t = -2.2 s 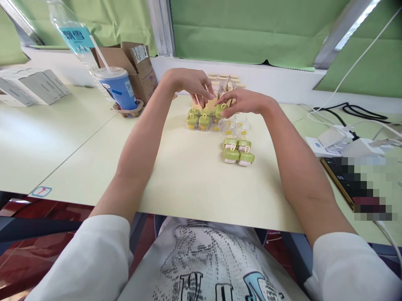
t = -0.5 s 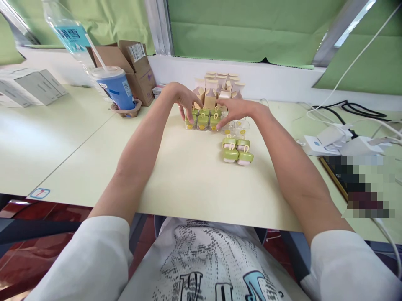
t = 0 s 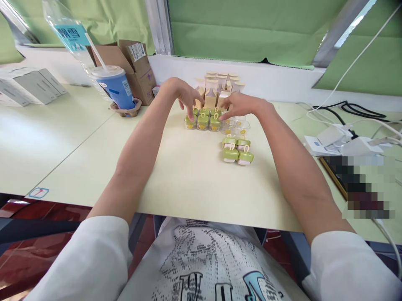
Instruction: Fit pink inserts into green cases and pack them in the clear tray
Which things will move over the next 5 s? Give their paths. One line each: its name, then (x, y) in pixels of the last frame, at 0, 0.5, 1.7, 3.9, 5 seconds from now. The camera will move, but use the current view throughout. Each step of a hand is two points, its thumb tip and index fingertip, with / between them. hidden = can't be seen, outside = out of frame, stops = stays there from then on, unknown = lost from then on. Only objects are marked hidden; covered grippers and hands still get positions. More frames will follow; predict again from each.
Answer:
green case with pink insert: (231, 156) (231, 156) (231, 156) (231, 156) (239, 95)
right hand: (219, 121)/(219, 109) (221, 129)/(227, 123) (238, 127)/(239, 122) (225, 117)/(221, 111) (244, 76)/(257, 78)

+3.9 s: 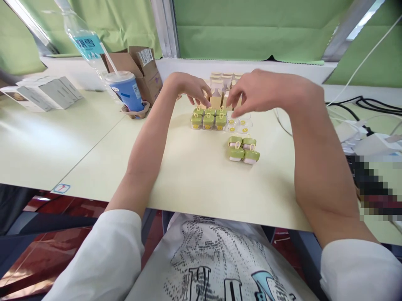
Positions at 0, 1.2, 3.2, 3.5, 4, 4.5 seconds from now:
green case with pink insert: (236, 154) (244, 95) (250, 62) (247, 80) (236, 107) (232, 112)
left hand: (214, 111)/(212, 99) (244, 70)/(242, 71) unknown
right hand: (231, 117)/(227, 111) (248, 77)/(262, 78) (237, 72)/(254, 47) (241, 92)/(246, 74) (233, 114)/(231, 105) (232, 117)/(228, 110)

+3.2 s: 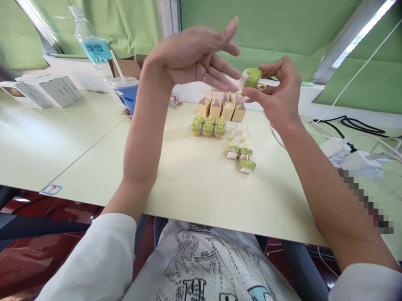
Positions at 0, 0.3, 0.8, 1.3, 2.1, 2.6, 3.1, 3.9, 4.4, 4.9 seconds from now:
green case with pink insert: (251, 79) (247, 93) (235, 117) (231, 122) (230, 122) stops
right hand: (239, 87)/(254, 67) (241, 104)/(246, 88) (232, 123)/(230, 115) (230, 126)/(227, 119) (230, 127)/(227, 120) (231, 123)/(229, 124) (235, 119)/(232, 115) (243, 129)/(239, 126) (236, 123)/(231, 124) (240, 120)/(235, 119)

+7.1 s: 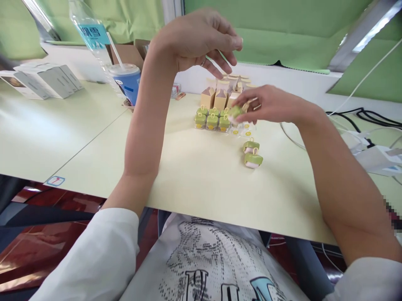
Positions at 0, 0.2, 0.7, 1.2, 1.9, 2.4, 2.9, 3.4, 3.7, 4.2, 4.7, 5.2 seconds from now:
green case with pink insert: (236, 114) (242, 80) (239, 75) (241, 80) (243, 75) (246, 69) (246, 70) (244, 109) (238, 119) (237, 120) stops
left hand: (263, 53)/(241, 57) (268, 42)/(245, 55) (247, 49)/(252, 41) (242, 66)/(242, 68) (239, 79)/(241, 75) (242, 74)/(241, 73) (255, 77)/(236, 72) (247, 72)/(231, 72) (242, 72)/(231, 74) (243, 74)/(232, 76) (241, 76)/(232, 77) (236, 71)/(232, 78)
right hand: (229, 122)/(229, 111) (233, 82)/(239, 65) (227, 74)/(236, 57) (227, 74)/(234, 59) (204, 111)/(214, 80) (230, 71)/(245, 51) (223, 90)/(224, 66) (240, 117)/(239, 105) (237, 125)/(234, 117) (235, 124)/(234, 117) (235, 126)/(233, 120) (236, 129)/(234, 121)

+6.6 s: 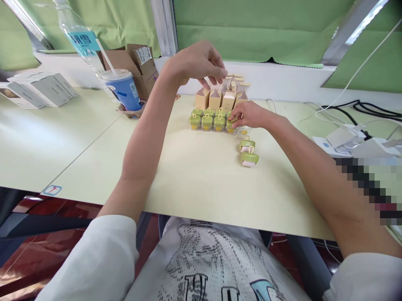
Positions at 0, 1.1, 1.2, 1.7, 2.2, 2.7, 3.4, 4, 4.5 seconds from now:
green case with pink insert: (247, 146) (247, 146) (247, 146) (247, 146) (246, 146) (239, 136) (238, 63) (240, 67) (237, 74)
left hand: (224, 79)/(224, 81) (228, 75)/(230, 80) (228, 75)/(229, 80) (226, 54)/(227, 62) (229, 58)/(228, 63) (236, 67)/(231, 71) (244, 75)/(237, 69) (239, 71)/(235, 57) (233, 77)/(233, 67)
right hand: (231, 126)/(229, 123) (230, 128)/(231, 120) (231, 128)/(232, 122) (237, 121)/(240, 117) (247, 151)/(246, 142) (238, 136)/(244, 131) (229, 76)/(237, 50) (228, 86)/(231, 49) (225, 94)/(227, 56)

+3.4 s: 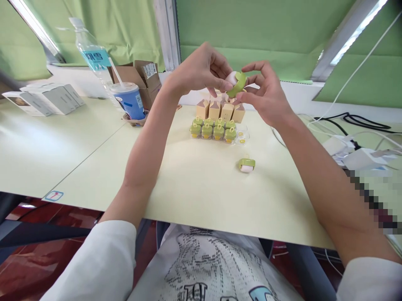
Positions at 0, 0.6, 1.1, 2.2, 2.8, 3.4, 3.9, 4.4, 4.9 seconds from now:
green case with pink insert: (236, 83) (237, 86) (234, 92) (247, 114) (242, 126) (242, 128) stops
green case with pink insert: (247, 165) (247, 165) (247, 165) (247, 165) (247, 165) (247, 165) (247, 165) (246, 166) (231, 151)
left hand: (241, 92)/(234, 86) (236, 88)/(232, 77) (231, 93)/(231, 84) (209, 123)/(211, 100) (206, 131)/(205, 119) (208, 128)/(207, 119) (206, 133)/(206, 118) (210, 108)/(208, 97) (223, 140)/(229, 145)
right hand: (227, 92)/(235, 70) (226, 101)/(229, 69) (224, 108)/(225, 75) (242, 123)/(242, 112) (239, 130)/(237, 124) (235, 131)/(240, 127) (240, 125)/(244, 117) (241, 179)/(237, 165) (222, 158)/(227, 146)

